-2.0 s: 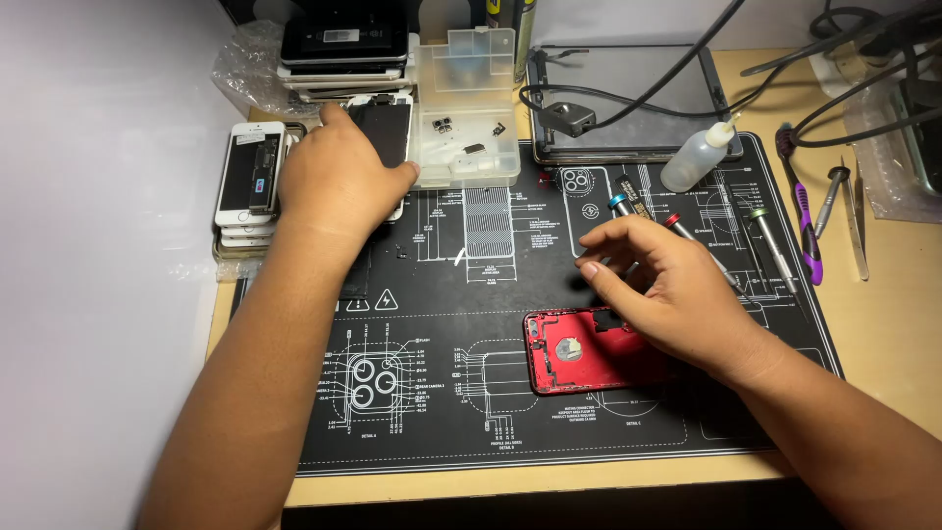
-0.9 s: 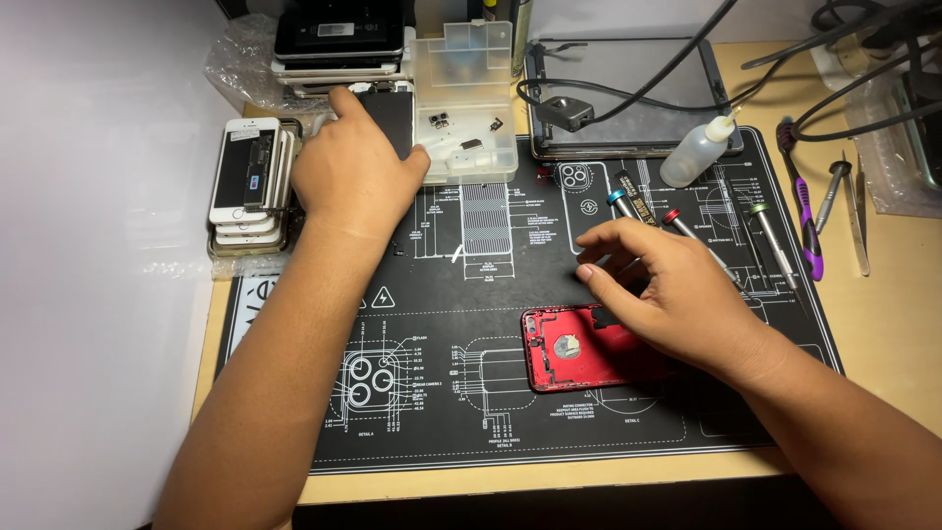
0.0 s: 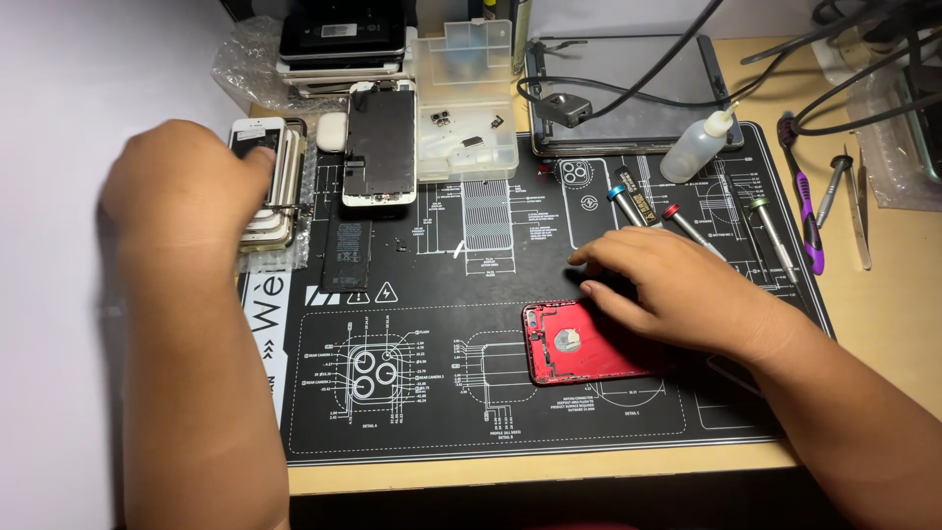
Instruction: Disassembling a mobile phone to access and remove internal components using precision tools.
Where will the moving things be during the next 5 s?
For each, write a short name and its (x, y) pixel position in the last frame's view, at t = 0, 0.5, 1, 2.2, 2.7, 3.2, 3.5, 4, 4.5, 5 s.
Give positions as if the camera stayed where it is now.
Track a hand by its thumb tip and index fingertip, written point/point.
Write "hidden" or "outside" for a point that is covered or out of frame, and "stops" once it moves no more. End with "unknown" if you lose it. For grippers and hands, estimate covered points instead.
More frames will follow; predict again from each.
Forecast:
phone logic board: (266, 144) (270, 145) (271, 149) (573, 272) (584, 290) (589, 296) (589, 302) (593, 307) (593, 308) (581, 311)
left hand: (261, 149)/(216, 185) (275, 179)/(240, 171) (269, 185)/(231, 176) (559, 292)/(543, 277) (562, 313)/(542, 296) (565, 311)/(552, 299) (569, 314)/(554, 305) (573, 326)/(555, 305) stops
right hand: (587, 288)/(573, 268) (593, 283)/(579, 265) (622, 240)/(616, 221) (612, 270)/(598, 238) (610, 273)/(611, 253) (613, 268)/(610, 245) (615, 265)/(611, 243) (626, 290)/(639, 278) (613, 322)/(613, 290) (604, 326)/(603, 304)

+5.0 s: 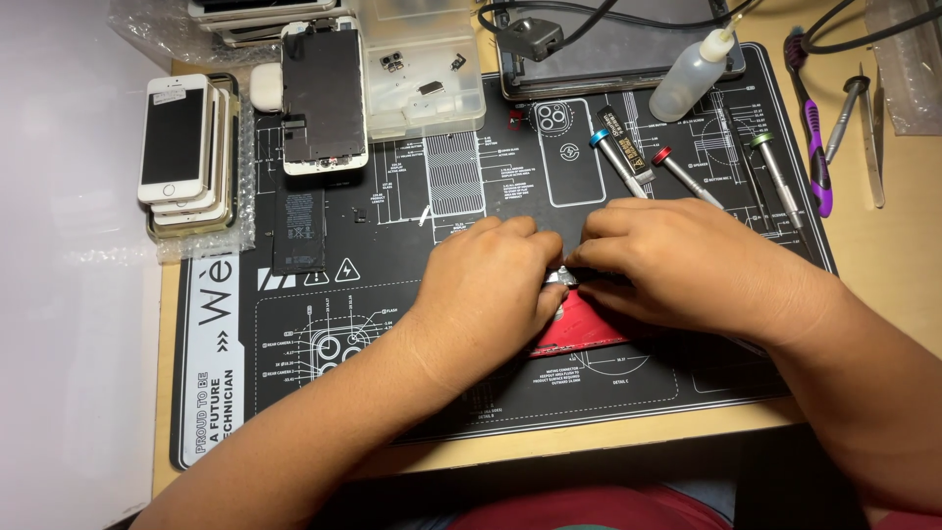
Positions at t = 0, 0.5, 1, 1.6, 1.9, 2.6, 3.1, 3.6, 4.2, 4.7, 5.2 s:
left hand: (563, 291)/(539, 272) (489, 263)/(492, 274) (501, 280)/(498, 280) (470, 301)/(493, 297) (460, 282)/(480, 287) (500, 284)/(482, 294) (498, 298)/(501, 294) (488, 299)/(493, 304) (529, 322)/(498, 308) (524, 319)/(501, 305) (512, 311)/(501, 304)
right hand: (589, 291)/(587, 267) (596, 297)/(576, 269) (589, 291)/(578, 267) (587, 295)/(591, 271) (586, 282)/(586, 264) (579, 288)/(594, 272) (577, 287)/(608, 274) (589, 294)/(610, 282) (586, 291)/(610, 281) stops

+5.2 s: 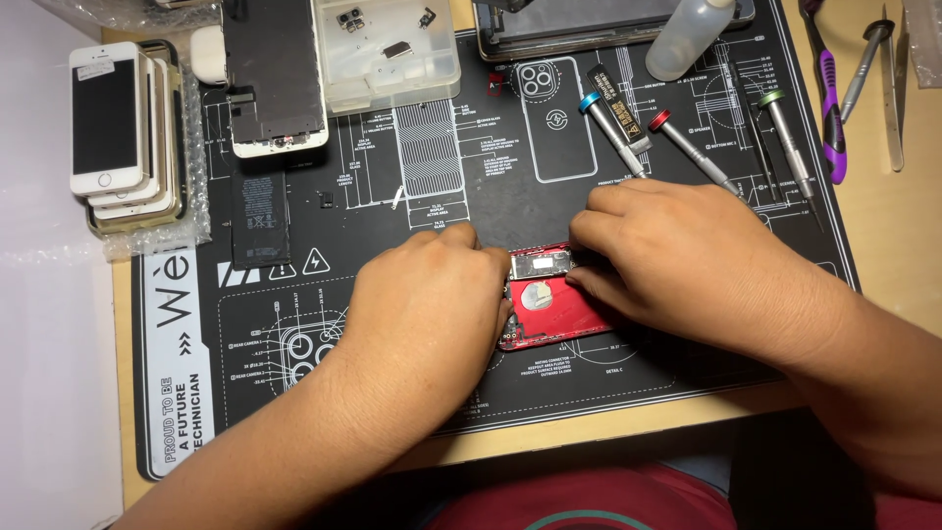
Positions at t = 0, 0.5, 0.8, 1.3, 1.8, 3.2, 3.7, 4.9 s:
red-capped precision screwdriver: (699, 159) (699, 159) (699, 159) (699, 159) (699, 159) (585, 252) (571, 247) (642, 180)
left hand: (496, 299)/(485, 291) (499, 297)/(478, 286) (501, 300)/(479, 285) (482, 277)/(476, 271) (545, 281)/(521, 260) (538, 268)/(514, 272) (552, 278)/(521, 267) (539, 278)/(513, 258)
right hand: (571, 275)/(607, 256) (572, 278)/(604, 253) (571, 275)/(596, 246) (568, 278)/(587, 245) (634, 252)/(654, 244) (590, 250)/(597, 238) (581, 246)/(586, 233) (642, 191)/(654, 169)

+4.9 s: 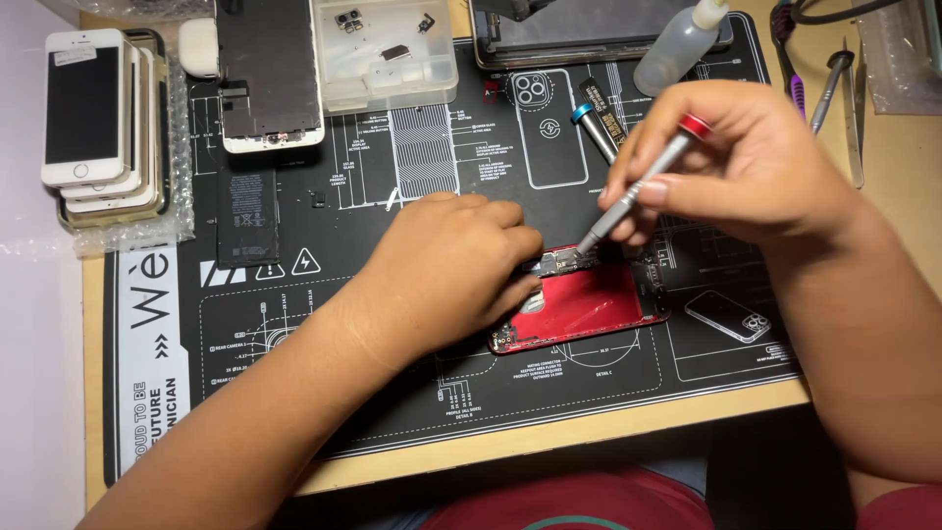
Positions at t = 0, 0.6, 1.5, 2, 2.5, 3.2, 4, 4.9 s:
red-capped precision screwdriver: (637, 188) (707, 240) (646, 263) (641, 260) (661, 256) (673, 254) (670, 206) (625, 224)
left hand: (532, 283)/(506, 263) (545, 283)/(516, 264) (541, 278)/(516, 273) (537, 283)/(517, 267) (539, 280)/(551, 257) (537, 284)/(547, 259) (543, 284)/(541, 253) (491, 238)/(468, 247)
right hand: (638, 199)/(649, 178) (747, 237)/(722, 230) (656, 276)/(636, 274) (648, 276)/(624, 274) (672, 271)/(646, 268) (686, 271)/(658, 267) (661, 243)/(687, 236) (606, 276)/(603, 238)

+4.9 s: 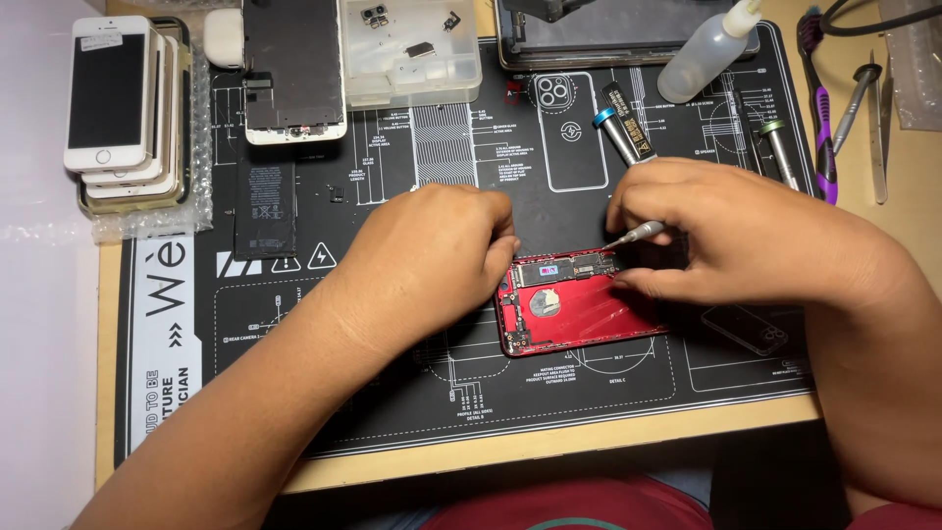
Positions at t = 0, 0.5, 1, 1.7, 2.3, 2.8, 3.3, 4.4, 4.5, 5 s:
red phone housing: (586, 299) (590, 301) (590, 302) (588, 304) (577, 309) (567, 342) (575, 327) (513, 190) (511, 197) (514, 245)
phone logic board: (574, 268) (575, 267) (575, 270) (582, 273) (570, 275) (570, 309) (578, 295) (556, 175) (552, 182) (556, 233)
red-capped precision screwdriver: (648, 230) (620, 239) (634, 236) (637, 236) (641, 211) (709, 144) (691, 154) (685, 164) stops
left hand: (510, 238)/(486, 247) (530, 279)/(525, 259) (527, 286)/(533, 253) (541, 283)/(554, 269) (578, 288)/(575, 266) (552, 313)/(558, 298) (568, 297)/(572, 281) (551, 163)/(531, 135) (547, 165)/(525, 129) (556, 209)/(555, 163)
right hand: (625, 282)/(623, 243) (601, 274)/(626, 257) (616, 281)/(629, 255) (605, 284)/(643, 263) (607, 273)/(619, 261) (717, 164)/(728, 159) (685, 183)/(705, 149) (574, 206)/(567, 217) (567, 218)/(566, 232) (595, 264)/(570, 248)

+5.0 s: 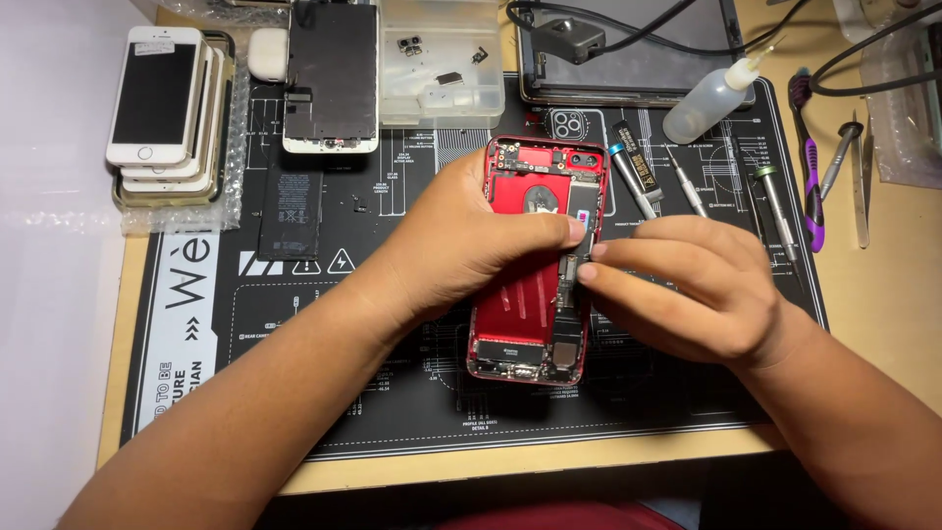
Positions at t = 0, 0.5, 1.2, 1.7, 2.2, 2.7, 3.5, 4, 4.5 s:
red phone housing: (536, 262) (539, 269) (535, 272) (544, 278) (545, 282) (543, 283) (548, 281) stops
phone logic board: (575, 253) (580, 256) (579, 257) (587, 260) (586, 269) (583, 270) (592, 272) stops
left hand: (578, 231)/(577, 190) (582, 234)/(572, 204) (588, 241)/(575, 203) (598, 241)/(593, 215) (604, 248)/(596, 213) (600, 249)/(590, 218) (610, 246)/(597, 206) (607, 245)/(599, 213) (609, 244)/(599, 219)
right hand: (611, 284)/(588, 268) (599, 271)/(576, 275) (599, 273)/(570, 277) (600, 272)/(573, 287) (609, 271)/(579, 293) (609, 282)/(571, 296) (626, 285)/(593, 301) (600, 276)/(579, 303) (622, 278)/(583, 299)

